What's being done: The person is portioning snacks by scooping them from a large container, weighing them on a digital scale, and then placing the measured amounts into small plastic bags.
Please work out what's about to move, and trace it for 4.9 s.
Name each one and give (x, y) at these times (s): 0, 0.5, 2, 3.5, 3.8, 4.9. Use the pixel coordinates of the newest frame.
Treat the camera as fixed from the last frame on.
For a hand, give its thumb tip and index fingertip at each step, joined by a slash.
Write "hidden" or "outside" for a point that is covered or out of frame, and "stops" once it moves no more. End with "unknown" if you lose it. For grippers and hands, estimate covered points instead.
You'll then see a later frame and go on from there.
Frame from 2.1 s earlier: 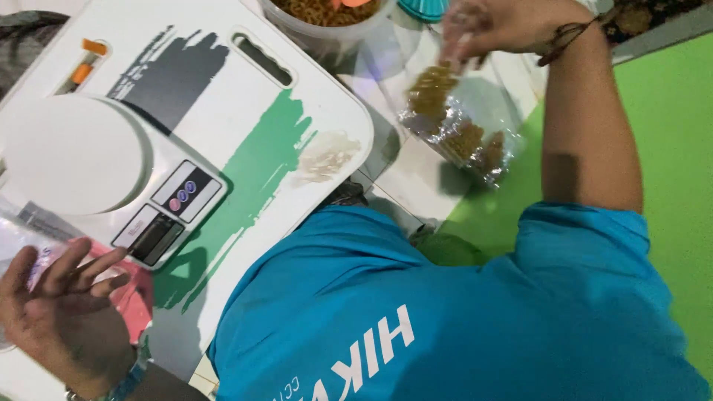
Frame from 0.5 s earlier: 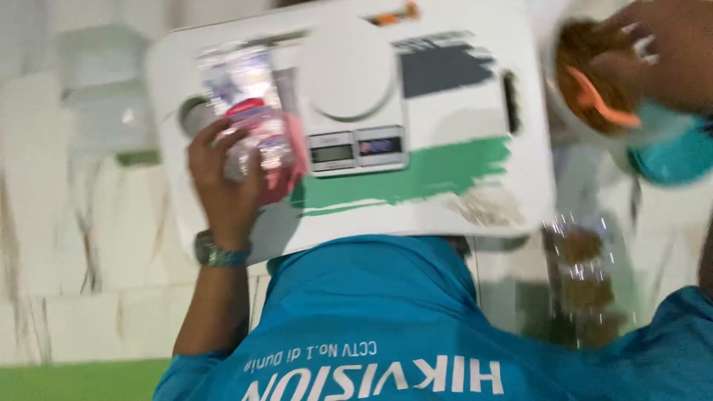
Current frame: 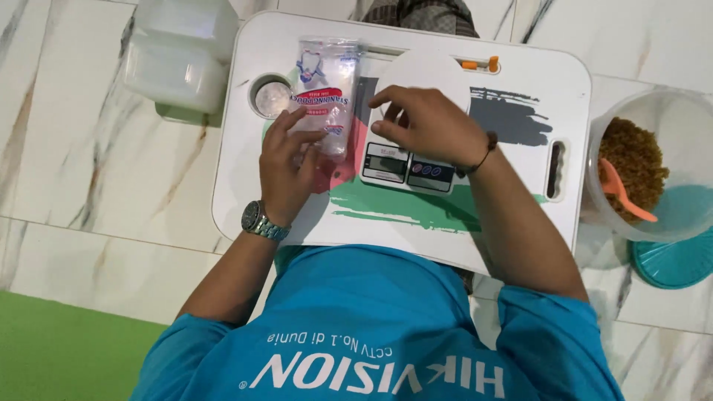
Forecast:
printed pack of plastic pouches: (324, 100) (382, 87) (427, 72) (329, 106) stops
small clear snack pouch: hidden hidden (348, 148) (402, 107) (428, 92) (383, 120)
left hand: (313, 143)/(324, 135) (324, 140)/(333, 133) (318, 151)/(327, 151) (353, 107)/(363, 96) (397, 135)/(394, 130) (393, 157)/(384, 155)
right hand: (378, 127)/(375, 105) (410, 87)/(407, 51) (451, 80)/(452, 40) (446, 123)/(439, 115) (401, 143)/(412, 118) (392, 152)/(391, 141)

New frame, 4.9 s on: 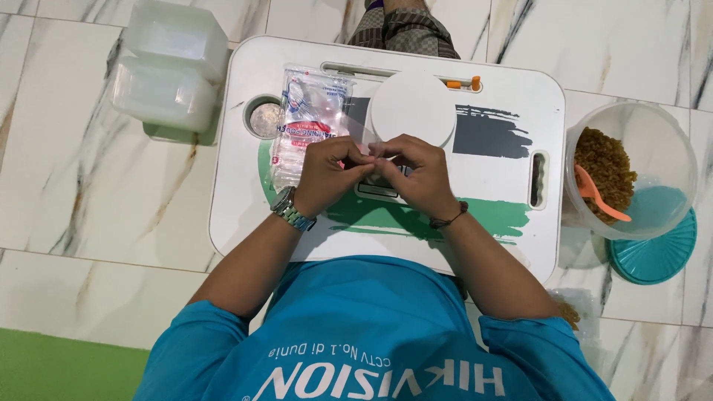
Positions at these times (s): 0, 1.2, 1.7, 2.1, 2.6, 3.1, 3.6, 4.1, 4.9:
orange plastic scoop: (596, 195) (596, 195) (596, 195) (596, 195) (596, 195) (596, 195) (596, 195) (596, 195) (610, 164)
small clear snack pouch: (365, 131) (366, 119) (369, 127) (372, 134) (379, 144) (381, 141) (389, 154) (353, 152) (323, 138)
left hand: (376, 166)/(368, 164) (368, 155)/(366, 155) (361, 150)/(354, 157) (384, 163)/(377, 127) (378, 165)/(377, 118) (379, 155)/(369, 111) (397, 174)/(389, 124) (371, 190)/(353, 123) (293, 142)/(319, 90)
right hand: (375, 161)/(374, 151) (377, 154)/(377, 154) (376, 149)/(387, 155) (392, 150)/(379, 151) (386, 156)/(377, 148) (388, 164)/(389, 126) (393, 174)/(392, 141) (469, 134)/(469, 132) (609, 185)/(620, 180)

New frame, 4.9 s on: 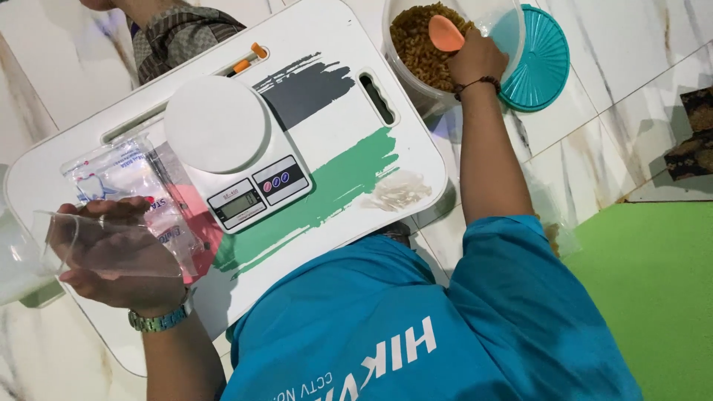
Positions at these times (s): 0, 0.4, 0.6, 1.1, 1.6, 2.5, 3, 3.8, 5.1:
orange plastic scoop: (448, 36) (430, 50) (428, 36) (425, 24) (405, 13) (58, 210) (70, 160) (432, 65) (387, 102)
small clear snack pouch: (111, 245) (115, 245) (116, 246) (111, 247) (149, 242) (183, 252) (180, 250) (178, 243) (185, 171)
left hand: (66, 283)/(66, 204) (72, 282)/(74, 207) (69, 288)/(74, 208) (66, 283)/(65, 206) (75, 247)/(62, 185) (100, 230)/(132, 188) (87, 237)/(114, 171) (83, 231)/(107, 160) (170, 202)/(177, 191)
right hand: (461, 55)/(466, 44) (457, 56)/(459, 65) (458, 51)/(459, 57) (457, 39)/(456, 43) (445, 20)/(451, 22) (126, 143)/(133, 141) (164, 112)/(155, 108) (451, 70)/(458, 68) (191, 199)/(194, 184)

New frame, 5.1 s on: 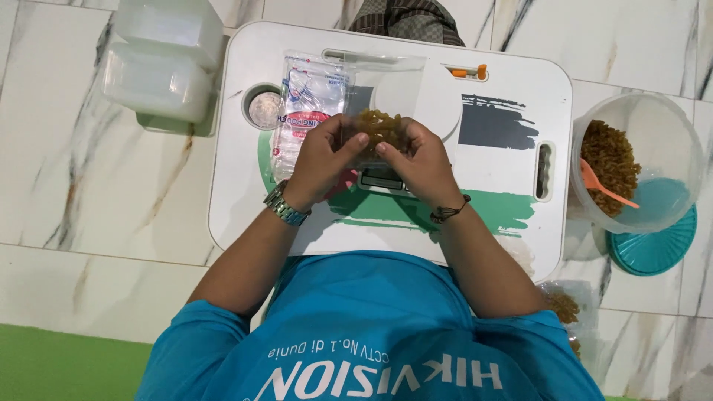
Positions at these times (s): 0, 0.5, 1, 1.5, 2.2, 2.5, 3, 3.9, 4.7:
small clear snack pouch: (381, 120) (380, 123) (384, 129) (380, 134) (427, 108) (426, 108) (428, 110) (399, 129) (382, 168)
left hand: (363, 137)/(363, 130) (377, 148)/(372, 129) (376, 153)/(378, 144) (372, 151)/(371, 143) (351, 125)/(355, 114) (354, 132)/(359, 119) (354, 131)/(360, 119) (379, 142)/(374, 112) (378, 153)/(382, 158)
right hand: (380, 145)/(385, 136) (387, 142)/(386, 129) (383, 149)/(380, 132) (389, 141)/(387, 129) (456, 96)/(458, 92) (470, 94)/(468, 91) (485, 90)/(476, 89) (419, 124)/(425, 116) (410, 131)/(404, 127)

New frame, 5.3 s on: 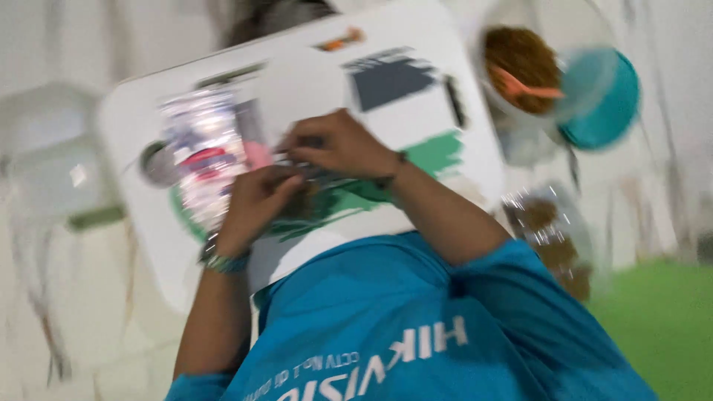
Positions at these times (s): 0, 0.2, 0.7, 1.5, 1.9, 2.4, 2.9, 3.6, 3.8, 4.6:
printed pack of plastic pouches: (206, 156) (206, 156) (206, 156) (206, 156) (206, 156) (206, 156) (207, 131) (288, 130) (307, 113) (322, 103)
small clear snack pouch: (303, 187) (304, 158) (453, 157) (521, 179) (526, 171) stops
left hand: (305, 187)/(301, 178) (282, 178)/(269, 160) (269, 180)/(272, 153) (255, 162)/(260, 151) (256, 166)/(261, 153) (257, 149)/(249, 134) (245, 149)/(198, 123) (303, 201)/(265, 138) (282, 204)/(262, 142) (291, 170)/(286, 144)
right hand: (291, 154)/(289, 150) (322, 146)/(321, 133) (437, 148)/(429, 130) (525, 181)/(531, 174) (534, 181)/(547, 179) (620, 137)/(617, 140) (481, 17)/outside (318, 176)/(320, 97) (323, 129)/(311, 50) (359, 109)/(340, 61)

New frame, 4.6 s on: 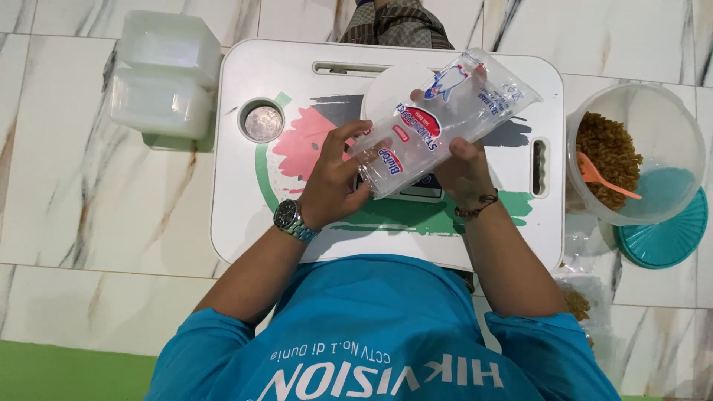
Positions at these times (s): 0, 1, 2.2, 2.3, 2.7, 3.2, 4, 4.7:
printed pack of plastic pouches: (437, 123) (426, 130) (316, 114) stops
empty clear plastic pouch: hidden (380, 218) (352, 141) (356, 135) (392, 127) (368, 128) (365, 129) (362, 139)
left hand: (380, 171)/(388, 147) (347, 161)/(350, 165) (278, 121)/(290, 122) (280, 116)/(290, 115) (374, 161)/(369, 158) (379, 170)/(372, 169) (369, 161)/(369, 159) (369, 163)/(365, 163)
right hand: (464, 138)/(457, 90) (463, 133)/(443, 123) (460, 118)/(444, 88) (458, 120)/(442, 94) (374, 175)/(383, 154) (380, 164)/(381, 161) (371, 166)/(376, 160) (380, 162)/(386, 174)

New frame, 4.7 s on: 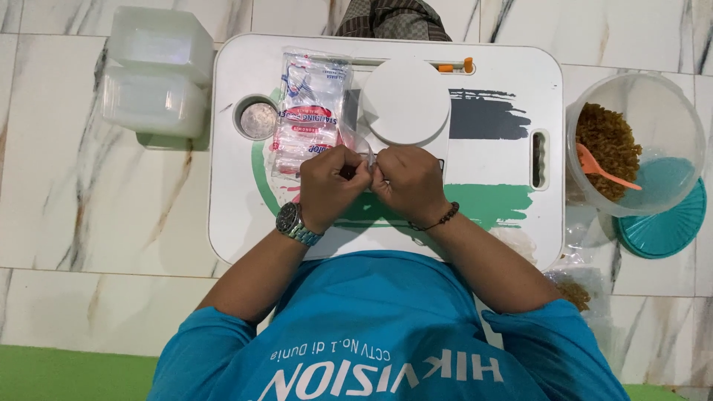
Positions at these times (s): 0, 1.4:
empty clear plastic pouch: (359, 136) (374, 155)
left hand: (366, 160)/(362, 160) (382, 171)/(382, 125)
right hand: (377, 158)/(383, 171) (377, 163)/(375, 148)

